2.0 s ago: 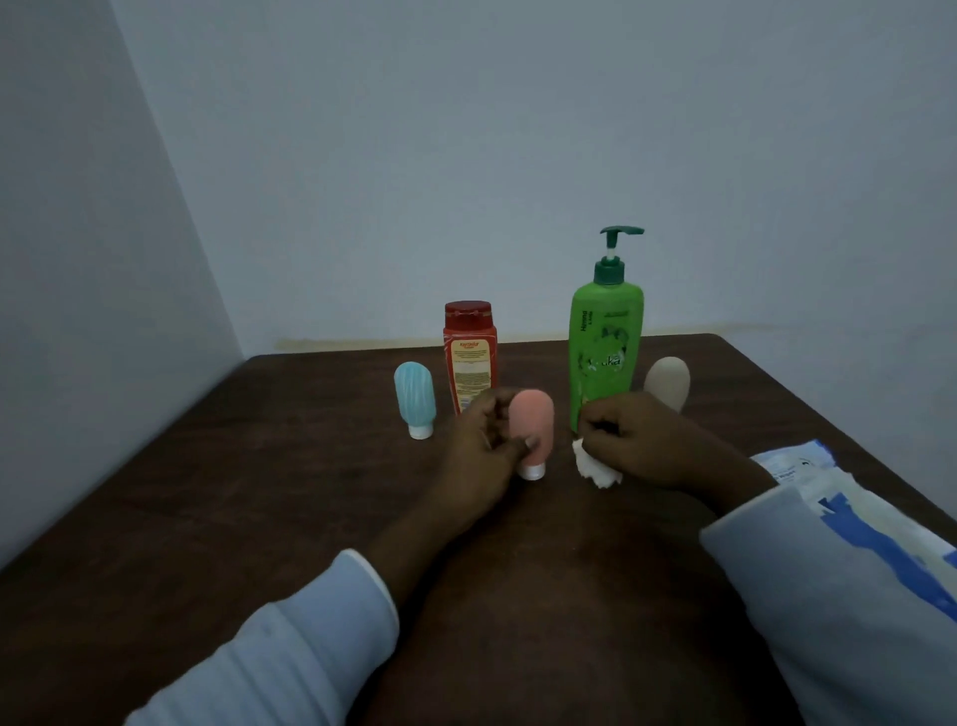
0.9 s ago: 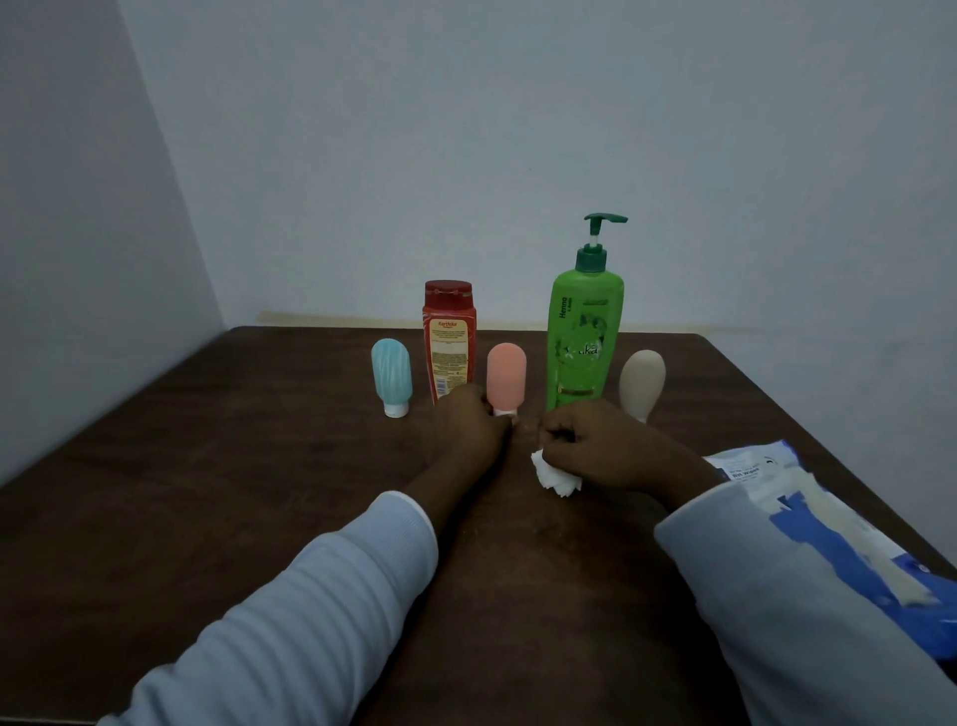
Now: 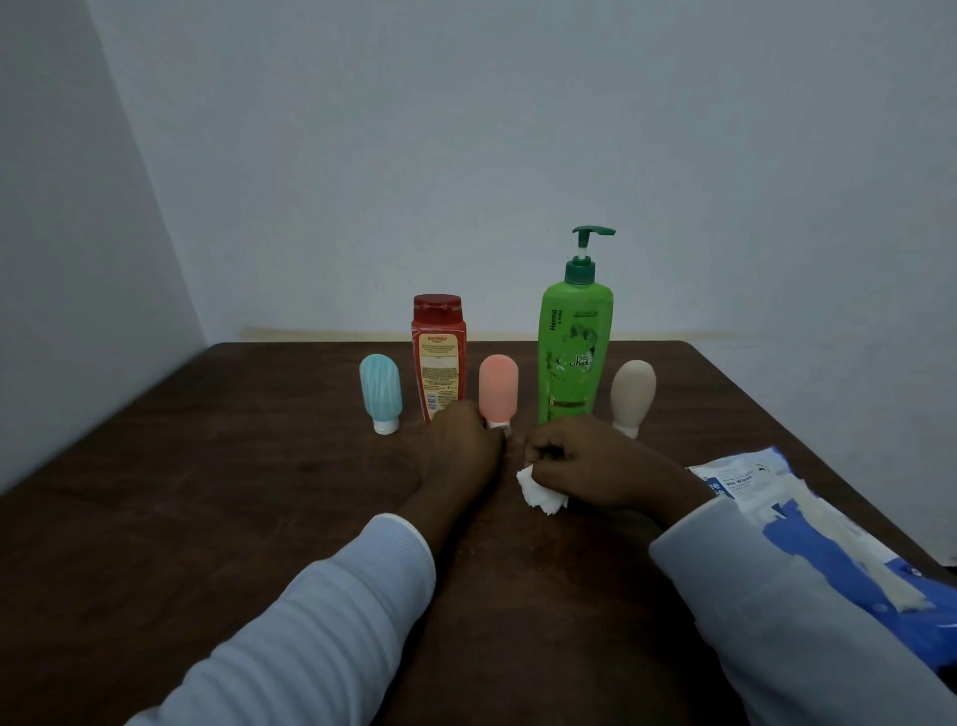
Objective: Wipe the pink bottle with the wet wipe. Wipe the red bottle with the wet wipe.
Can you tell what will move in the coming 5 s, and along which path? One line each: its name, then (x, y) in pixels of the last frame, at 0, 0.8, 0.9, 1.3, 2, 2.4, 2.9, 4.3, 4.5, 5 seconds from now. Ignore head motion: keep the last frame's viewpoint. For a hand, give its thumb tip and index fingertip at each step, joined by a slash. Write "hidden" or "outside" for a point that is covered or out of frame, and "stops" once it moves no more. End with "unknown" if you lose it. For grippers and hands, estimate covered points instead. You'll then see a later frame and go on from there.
red bottle with yellow label: (440, 359) (440, 359) (440, 359) (419, 371) (426, 523) (425, 533) (397, 560) (449, 530) stops
white wet wipe: (541, 491) (538, 401) (541, 396) (531, 384) (395, 481) (386, 502) (357, 529) (506, 503) (407, 507) (500, 509)
left hand: (503, 423)/(483, 425) (449, 350)/(449, 348) (423, 303)/(428, 269) (403, 329)/(422, 286) (350, 574)/(356, 492) (352, 592)/(359, 504) (352, 593)/(362, 507) (354, 589)/(365, 503) stops
right hand: (539, 463)/(542, 477) (544, 395)/(535, 388) (542, 399)/(530, 384) (551, 388)/(539, 371) (435, 486)/(400, 465) (415, 540)/(386, 511) (408, 583)/(367, 545) (528, 498)/(493, 489) (429, 499)/(394, 486) (493, 506)/(471, 493)

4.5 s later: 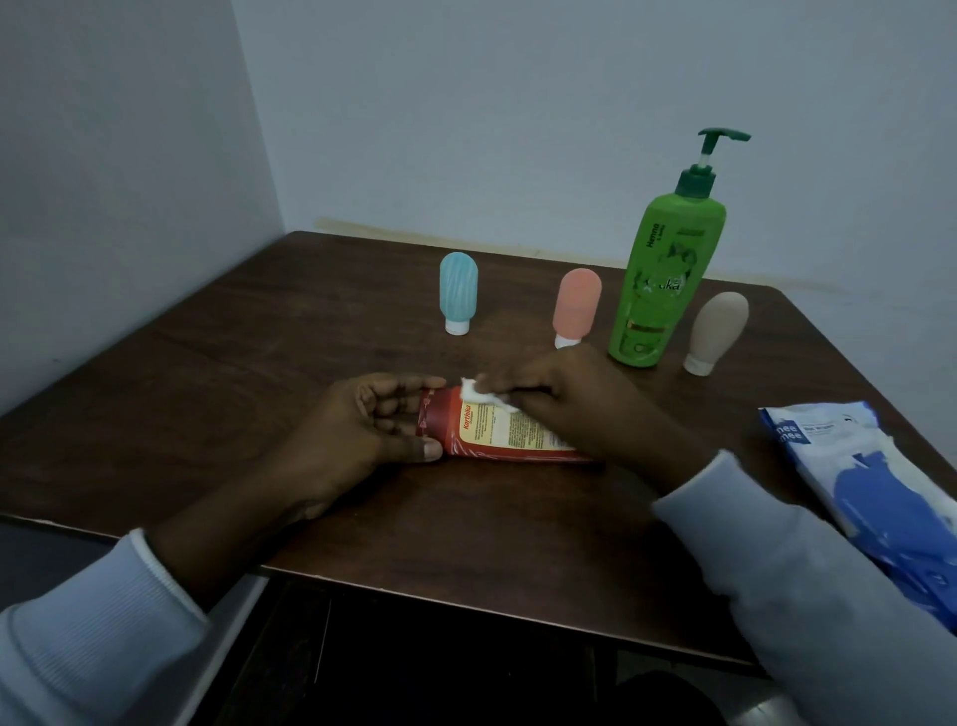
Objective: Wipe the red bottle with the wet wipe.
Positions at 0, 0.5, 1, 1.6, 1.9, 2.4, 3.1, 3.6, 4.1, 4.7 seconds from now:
red bottle with yellow label: (514, 428) (518, 424) (513, 429) (495, 426) (434, 407) (509, 425) (589, 425) (581, 426) (585, 426) (521, 427)
white wet wipe: (486, 394) (574, 410) (523, 412) (517, 434) (457, 431) (542, 434) (455, 432) (450, 423) (450, 408) (600, 428)
left hand: (431, 457)/(445, 386) (433, 452)/(445, 384) (443, 449)/(448, 394) (440, 440)/(451, 403) (439, 434)/(451, 410) (438, 438)/(451, 404) (436, 445)/(448, 407) (439, 443)/(451, 409) (438, 456)/(445, 405) (442, 437)/(448, 397)
right hand: (508, 390)/(476, 373) (568, 406)/(547, 392) (522, 407)/(512, 403) (519, 447)/(519, 427) (468, 448)/(470, 430) (548, 449)/(540, 427) (460, 437)/(463, 435) (450, 429)/(457, 427) (454, 414)/(452, 378) (619, 444)/(600, 404)

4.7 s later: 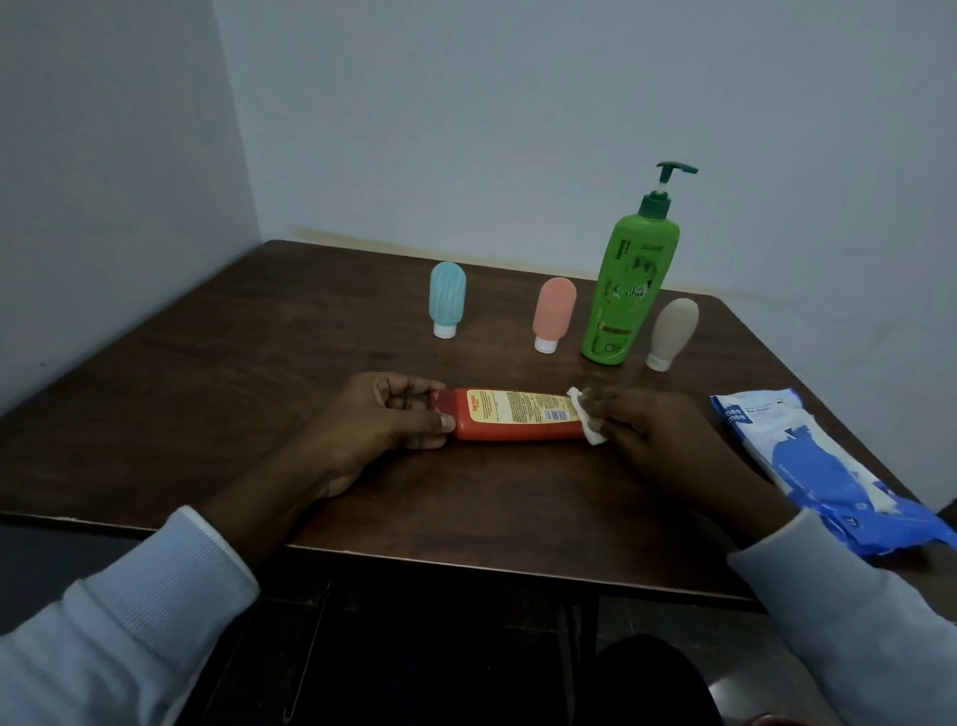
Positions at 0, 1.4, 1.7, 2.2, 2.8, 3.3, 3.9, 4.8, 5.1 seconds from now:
red bottle with yellow label: (517, 415) (517, 421) (495, 428) (516, 415) (536, 404) (464, 429) (509, 409) (515, 418) (483, 432)
white wet wipe: (583, 415) (509, 397) (461, 395) (540, 392) (461, 415) (467, 408) (521, 384) (534, 381) (460, 392)
left hand: (448, 426)/(449, 391) (445, 451)/(450, 394) (445, 451)/(438, 398) (444, 447)/(440, 395) (439, 452)/(449, 396) (444, 450)/(448, 395) (451, 446)/(460, 382) (444, 391)/(451, 399) (442, 405)/(457, 397)
right hand: (600, 427)/(582, 394) (504, 395)/(493, 381) (473, 400)/(452, 371) (536, 392)/(522, 374) (477, 449)/(460, 419) (481, 429)/(469, 410) (530, 396)/(514, 377) (540, 381)/(526, 359) (473, 400)/(454, 364)

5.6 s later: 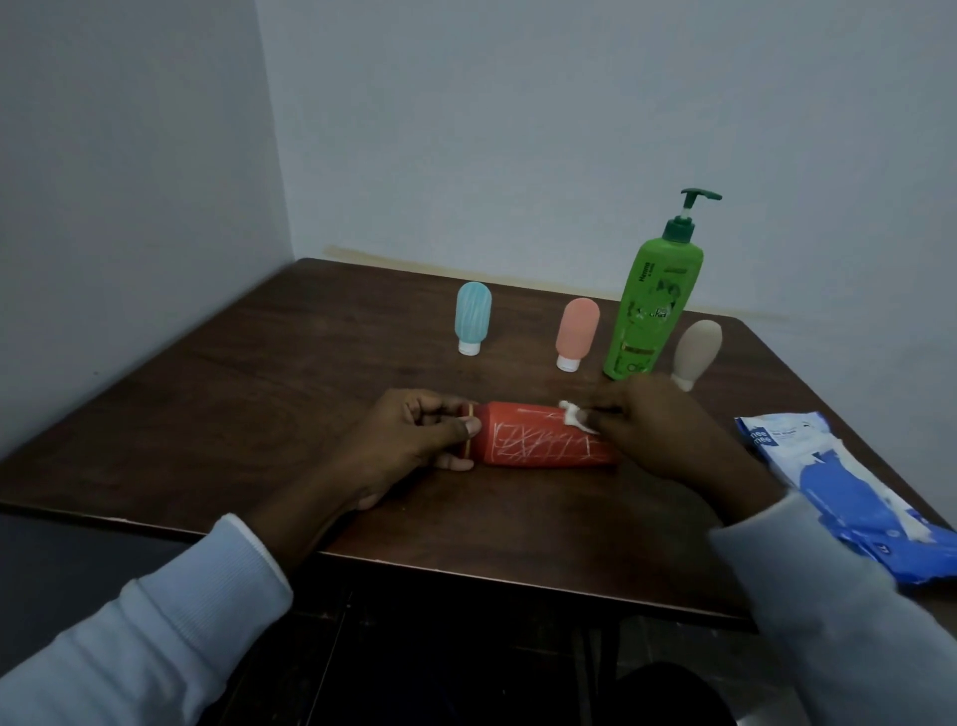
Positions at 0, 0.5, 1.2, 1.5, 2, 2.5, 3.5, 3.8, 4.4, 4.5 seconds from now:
white wet wipe: (576, 416) (605, 418) (572, 412) (610, 420) (497, 410) (612, 437) (554, 419) (519, 418) (521, 411) (582, 413)
right hand: (568, 409)/(553, 390) (609, 418)/(598, 410) (585, 412)/(568, 407) (619, 423)/(602, 410) (518, 410)/(505, 389) (622, 452)/(605, 423) (560, 427)/(549, 422) (543, 427)/(525, 415) (543, 410)/(533, 408) (589, 406)/(586, 407)

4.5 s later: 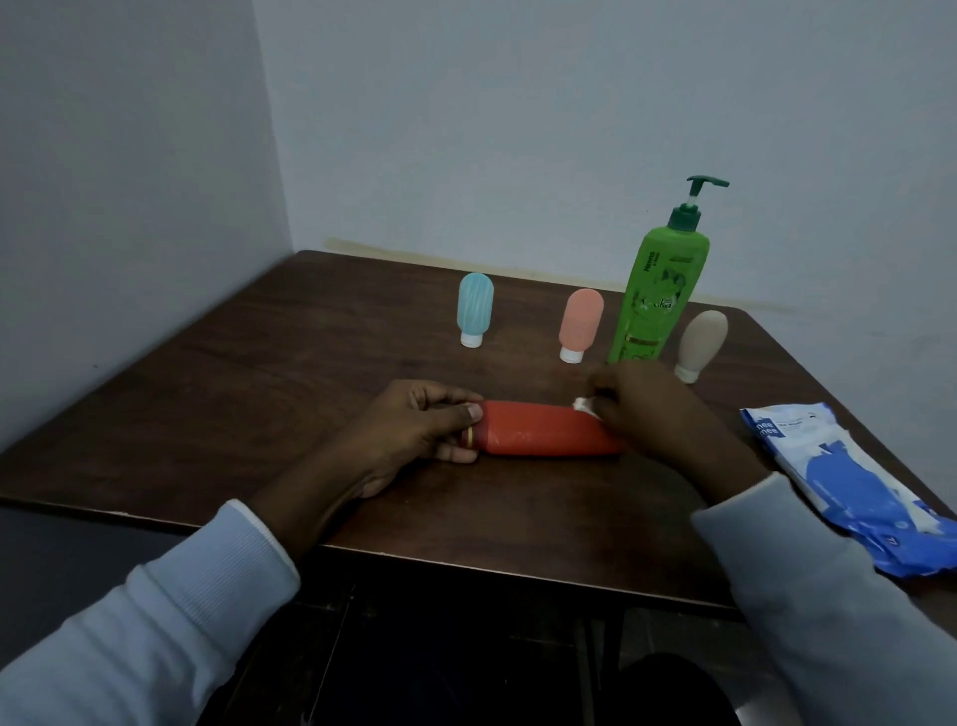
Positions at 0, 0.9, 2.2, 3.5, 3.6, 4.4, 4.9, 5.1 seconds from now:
red bottle with yellow label: (540, 428) (504, 419) (595, 431) (573, 419) (565, 419) (598, 425) (541, 422) (501, 424)
white wet wipe: (586, 406) (506, 437) (490, 421) (474, 422) (472, 424) (483, 407) (604, 404) (507, 411)
left hand: (478, 412)/(485, 405) (476, 411)/(486, 408) (474, 461)/(488, 412) (472, 468)/(484, 412) (471, 469)/(482, 409) (481, 465)/(484, 403) (485, 457)/(484, 390) (489, 446)/(487, 407)
right hand: (593, 398)/(590, 400) (532, 454)/(524, 447) (500, 439)/(496, 432) (483, 441)/(475, 449) (485, 448)/(477, 453) (487, 423)/(484, 392) (603, 404)/(600, 399) (518, 422)/(508, 410)

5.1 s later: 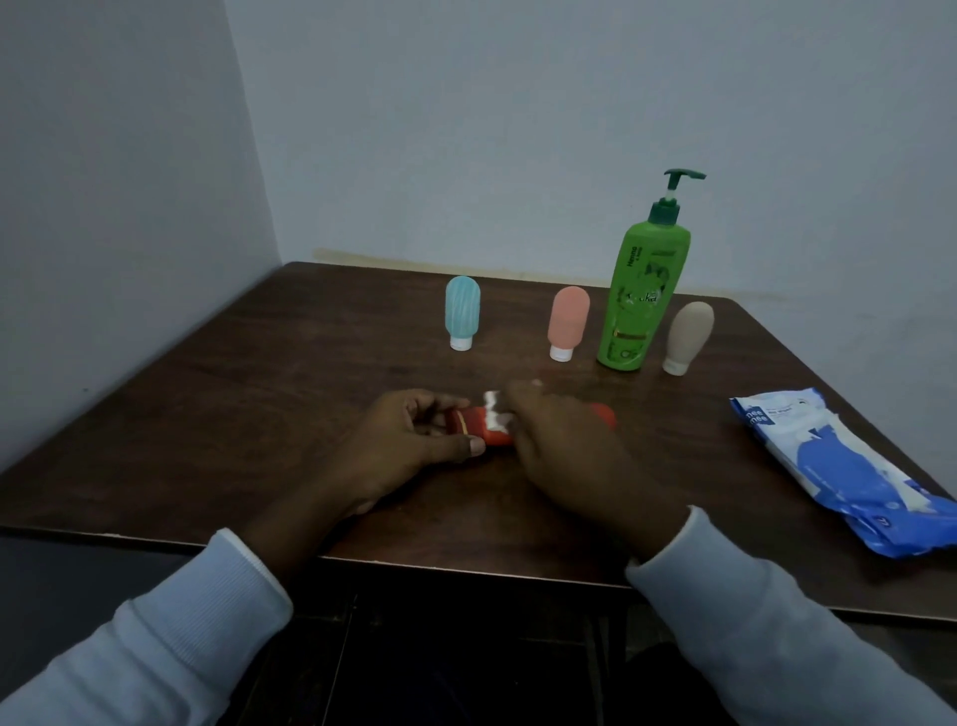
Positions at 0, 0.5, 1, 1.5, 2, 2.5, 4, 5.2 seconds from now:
red bottle with yellow label: (490, 427) (520, 420) (519, 419) (542, 364) (533, 341) stops
white wet wipe: (495, 413) (576, 402) (537, 402) (589, 336) (603, 273) (580, 278) (535, 279) (543, 276)
left hand: (479, 449)/(476, 411) (474, 417)/(469, 440) (473, 414)/(465, 443) (527, 327)/(491, 257) (560, 330)/(542, 297) (568, 332)/(551, 297) (549, 340)/(546, 297) (557, 334)/(548, 294)
right hand: (507, 424)/(496, 413) (585, 407)/(584, 409) (553, 409)/(558, 413) (598, 321)/(585, 323) (622, 279)/(611, 252) (595, 301)/(585, 257) (564, 313)/(541, 266) (563, 305)/(545, 264)

